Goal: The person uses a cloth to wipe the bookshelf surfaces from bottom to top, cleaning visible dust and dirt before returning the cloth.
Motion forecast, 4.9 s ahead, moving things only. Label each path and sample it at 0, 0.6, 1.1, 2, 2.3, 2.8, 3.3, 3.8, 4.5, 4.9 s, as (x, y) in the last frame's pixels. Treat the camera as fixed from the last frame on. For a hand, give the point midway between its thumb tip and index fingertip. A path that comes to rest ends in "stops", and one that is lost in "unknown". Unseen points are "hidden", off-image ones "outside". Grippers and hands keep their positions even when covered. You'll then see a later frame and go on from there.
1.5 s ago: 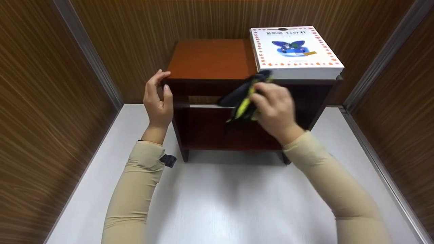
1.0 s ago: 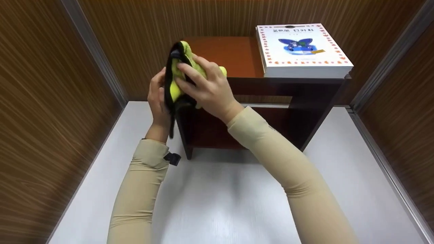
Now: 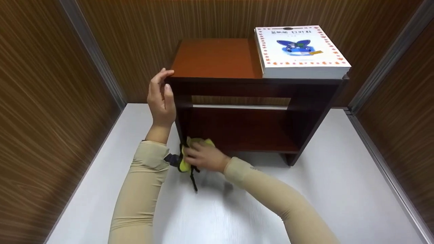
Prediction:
yellow-green and black cloth: (192, 156) (220, 155) (288, 159) (241, 156) (208, 154) (221, 154) (295, 161) (295, 165) (294, 170) (291, 180)
left hand: (172, 79) (181, 77) (186, 73) (216, 67) (216, 66) (216, 73) stops
right hand: (193, 153) (219, 155) (285, 156) (241, 155) (206, 151) (222, 153) (296, 155) unknown

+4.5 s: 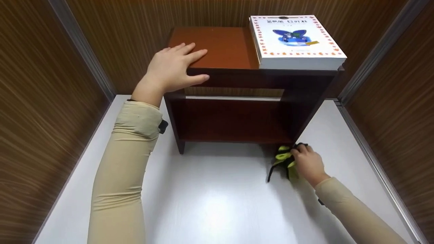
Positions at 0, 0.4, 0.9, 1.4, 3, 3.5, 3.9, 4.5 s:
yellow-green and black cloth: (288, 161) (284, 170) (322, 108) (308, 117) (280, 170) (249, 172) (247, 173) hidden
right hand: (299, 153) (294, 159) (339, 100) (327, 110) (292, 163) (257, 157) (245, 174) unknown

